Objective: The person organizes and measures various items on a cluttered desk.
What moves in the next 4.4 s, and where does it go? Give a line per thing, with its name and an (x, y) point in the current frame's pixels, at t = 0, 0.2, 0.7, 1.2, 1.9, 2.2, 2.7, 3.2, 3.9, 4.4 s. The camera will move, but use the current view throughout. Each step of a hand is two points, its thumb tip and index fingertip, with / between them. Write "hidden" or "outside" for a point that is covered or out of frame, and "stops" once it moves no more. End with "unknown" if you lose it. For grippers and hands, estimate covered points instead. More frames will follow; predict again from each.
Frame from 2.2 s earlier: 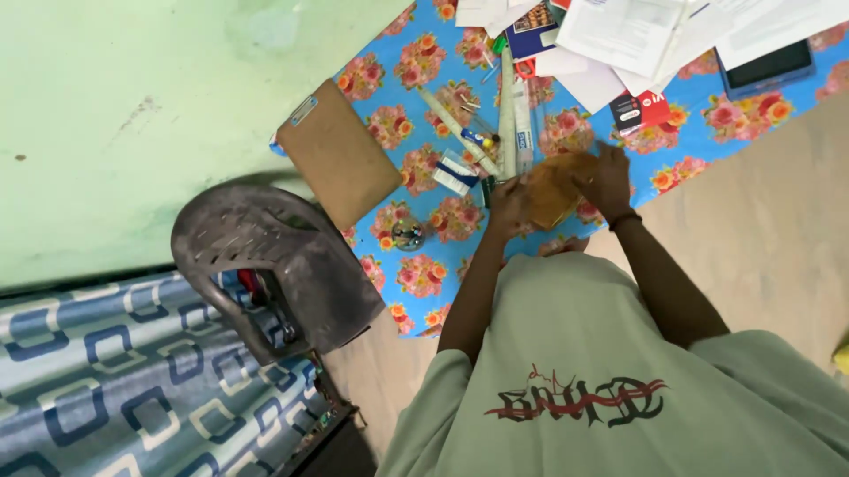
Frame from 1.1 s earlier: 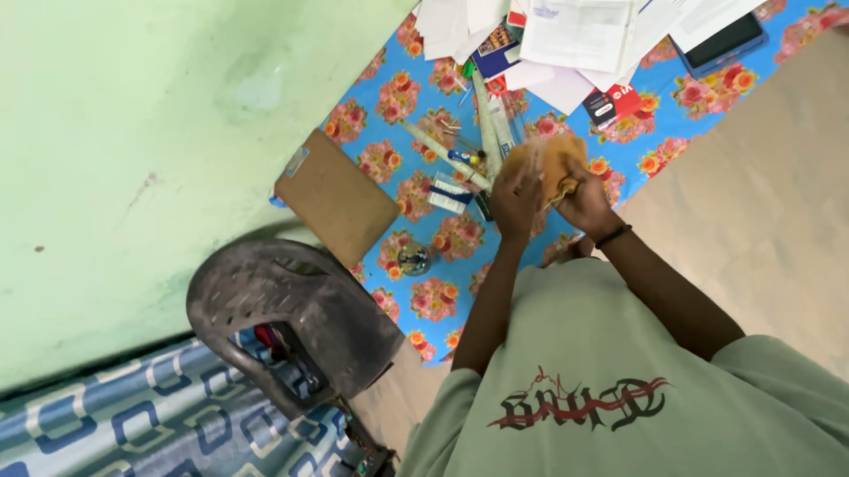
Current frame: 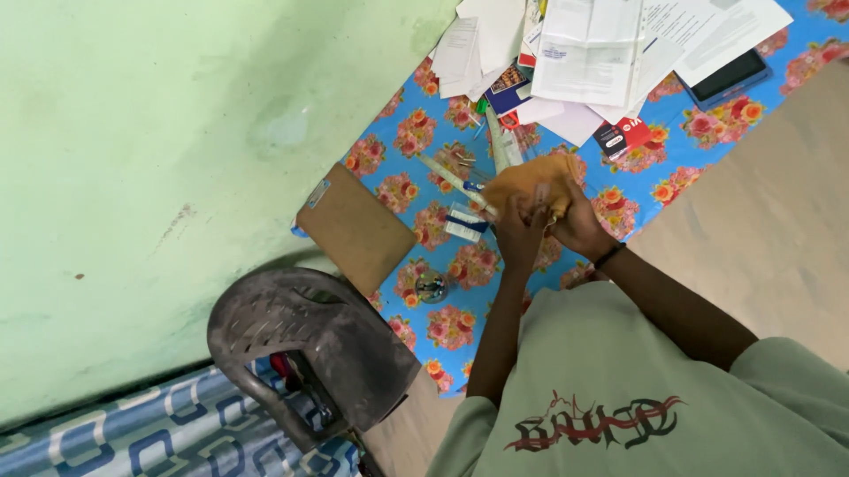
orange cloth: (533, 186) (548, 187) (556, 198) (541, 232) (563, 264) (610, 227) (577, 233) (527, 234) (553, 237) (588, 245)
clear plastic ruler: (541, 199) (545, 222) (561, 229) (531, 206) (517, 223) (519, 249) (448, 274) (439, 283) (426, 297) (484, 280)
left hand: (546, 208)/(527, 198) (547, 202)/(531, 186) (545, 184)/(547, 186) (512, 157)/(513, 165) (483, 200)/(493, 209) (497, 217)/(498, 215) (424, 273)/(420, 271) (378, 318)/(373, 313) (409, 293)/(404, 286) (482, 258)/(467, 259)
right hand: (566, 175)/(537, 185) (572, 176)/(543, 181) (560, 189)/(550, 197) (554, 221)/(547, 231) (571, 245)/(566, 255) (646, 198)/(607, 197) (578, 213)/(565, 210) (523, 222)/(513, 219) (560, 220)/(547, 216) (598, 228)/(583, 218)

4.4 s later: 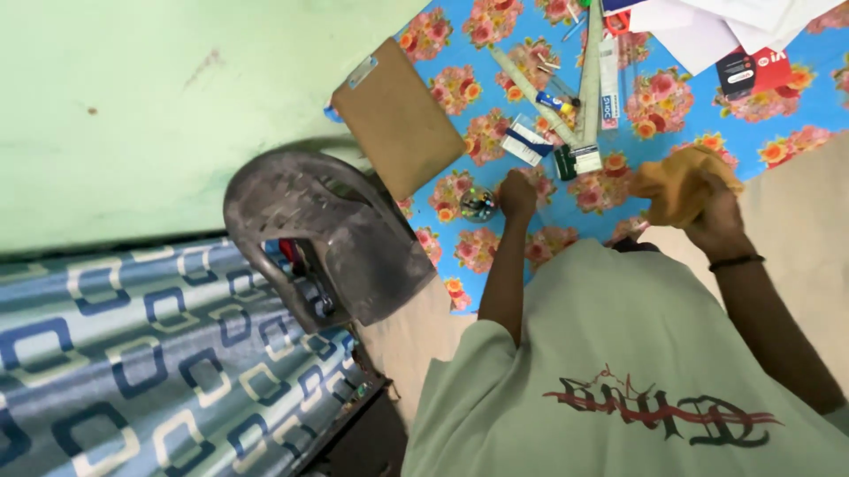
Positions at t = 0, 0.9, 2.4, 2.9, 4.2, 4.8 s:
orange cloth: (681, 186) (759, 161) (622, 123) (632, 130) (600, 174) (612, 210)
clear plastic ruler: (537, 203) hidden hidden hidden hidden (516, 201)
clear plastic ruler: (631, 80) hidden (605, 116) (630, 144) (610, 153) (520, 189)
left hand: (542, 178)/(524, 176) (593, 104)/(586, 110) (612, 160)/(611, 124) (640, 209)/(641, 173) (609, 129)/(607, 141) (507, 161)/(504, 165)
right hand: (703, 167)/(686, 153) (812, 139)/(779, 121) (648, 122)/(618, 115) (665, 107)/(632, 102) (620, 138)/(597, 136) (603, 199)/(603, 209)

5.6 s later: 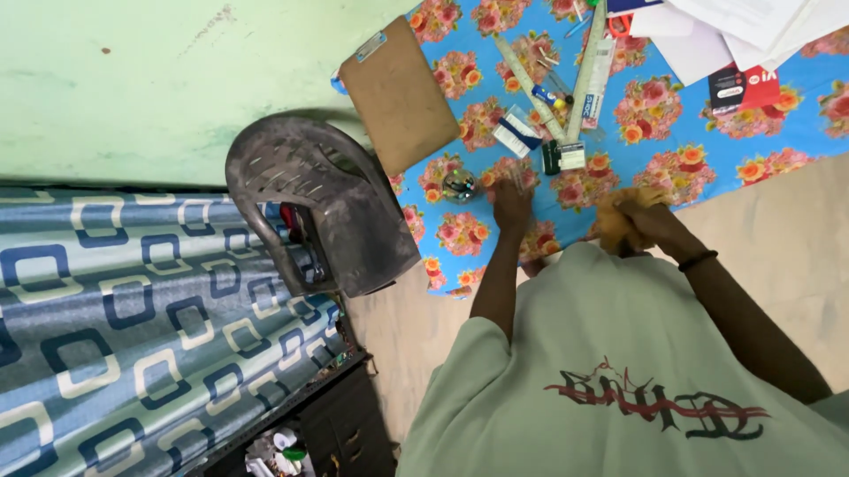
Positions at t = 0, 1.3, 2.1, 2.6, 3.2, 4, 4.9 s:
orange cloth: (621, 220) (625, 217) (739, 217) (700, 195) (743, 209) (690, 169) (641, 150)
clear plastic ruler: (521, 186) (524, 191) (514, 205) stops
long white DOMS packet: (597, 83) (597, 83) (596, 83) (671, 142) (675, 146) (702, 159) (646, 161)
left hand: (534, 188)/(512, 182) (530, 179)/(516, 169) (591, 122)/(579, 118) (589, 137)/(588, 141) (679, 184)/(644, 175) (676, 177)/(676, 180) (618, 203)/(624, 176)
right hand: (619, 199)/(614, 212) (623, 200)/(620, 213) (745, 195)/(729, 206) (723, 176)/(701, 179) (780, 193)/(761, 186) (728, 155)/(687, 150) (660, 148)/(639, 156)

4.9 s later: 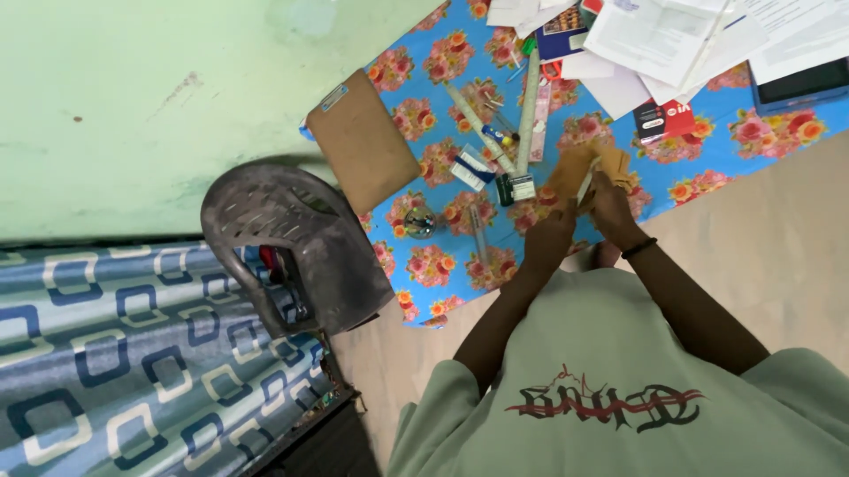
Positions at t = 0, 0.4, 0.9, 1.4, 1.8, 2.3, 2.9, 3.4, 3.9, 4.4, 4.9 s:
orange cloth: (584, 172) (550, 187) (532, 214) (534, 239) (535, 242) (552, 240) (534, 208) (529, 225) (566, 213) (600, 212) (591, 213)
long white DOMS packet: (586, 183) (570, 186) (538, 211) (518, 203) (504, 208) (467, 196) (514, 224) (511, 247) (470, 232) (477, 230) (478, 231)
left hand: (569, 223)/(571, 197) (569, 232)/(563, 194) (537, 179)/(531, 164) (503, 169)/(499, 163) (484, 176)/(477, 170) (457, 184)/(449, 179) (529, 243)/(525, 231) (506, 243)/(503, 234) (471, 214)/(460, 199) (484, 219)/(464, 206) (493, 241)/(465, 217)
right hand: (599, 169)/(583, 178) (579, 172)/(567, 175) (537, 193)/(529, 185) (540, 225)/(538, 229) (526, 229)/(526, 230) (546, 237)/(542, 228) (546, 188)/(530, 191) (537, 206)/(526, 211) (584, 192)/(569, 190) (621, 193)/(607, 189) (610, 195)/(596, 192)

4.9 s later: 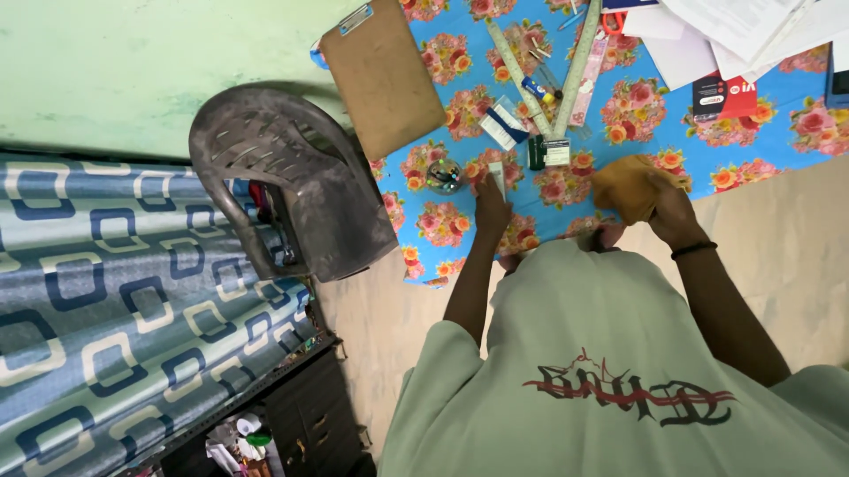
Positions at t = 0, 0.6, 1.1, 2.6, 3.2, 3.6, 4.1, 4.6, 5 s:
orange cloth: (626, 188) (635, 187) (677, 188) (587, 153) (577, 185) (555, 189) (583, 169) (618, 196) (633, 207)
long white DOMS packet: (499, 189) (492, 195) (485, 200) stops
small green and white box: (549, 152) (549, 152) (532, 158) (566, 188) (558, 205) (518, 214) (425, 234) (471, 104) (452, 59)
left hand: (511, 203)/(487, 173) (537, 179)/(516, 161) (557, 164)/(534, 128) (568, 170)/(584, 174) (578, 200)/(544, 168) (544, 199)/(519, 174) (437, 226)/(437, 226) (474, 106)/(469, 103) (496, 83)/(465, 60)
right hand: (652, 171)/(637, 165) (662, 170)/(646, 165) (715, 174)/(698, 162) (582, 156)/(575, 148) (587, 158)/(566, 171) (567, 160)/(551, 172) (611, 144)/(582, 147) (660, 180)/(631, 174) (673, 189)/(644, 185)

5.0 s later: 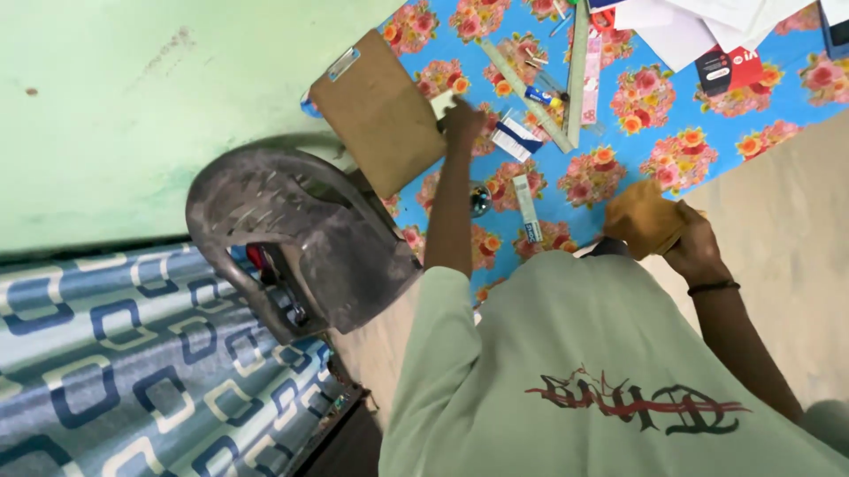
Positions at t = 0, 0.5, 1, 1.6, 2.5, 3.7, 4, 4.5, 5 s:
orange cloth: (643, 219) (644, 198) (605, 150) (610, 161) (688, 198) (672, 197) (664, 197) (611, 192) (563, 154)
small green and white box: (446, 109) (426, 132) stops
blue and white box: (517, 136) (507, 156) (564, 171) (548, 168) (459, 120) (437, 128) stops
long steel ruler: (525, 95) (525, 95) (525, 95) (525, 95) (525, 95) (494, 113) (502, 119) (503, 119) (560, 140)
long steel ruler: (577, 74) (577, 74) (577, 74) (577, 74) (577, 74) (525, 95) (525, 108) stops
left hand: (484, 112)/(449, 95) (513, 149)/(473, 136) (572, 167)/(559, 157) (548, 169)/(546, 163) (455, 108)/(444, 96) (529, 162)/(511, 166) (531, 167)/(532, 178) (510, 164)/(529, 166) (543, 207)/(560, 230)
right hand: (681, 197)/(650, 195) (676, 178)/(651, 178) (607, 180)/(605, 162) (634, 153)/(621, 146) (724, 185)/(703, 175) (705, 181)/(688, 172) (695, 180)/(675, 173) (643, 168)/(626, 166) (607, 122)/(568, 119)

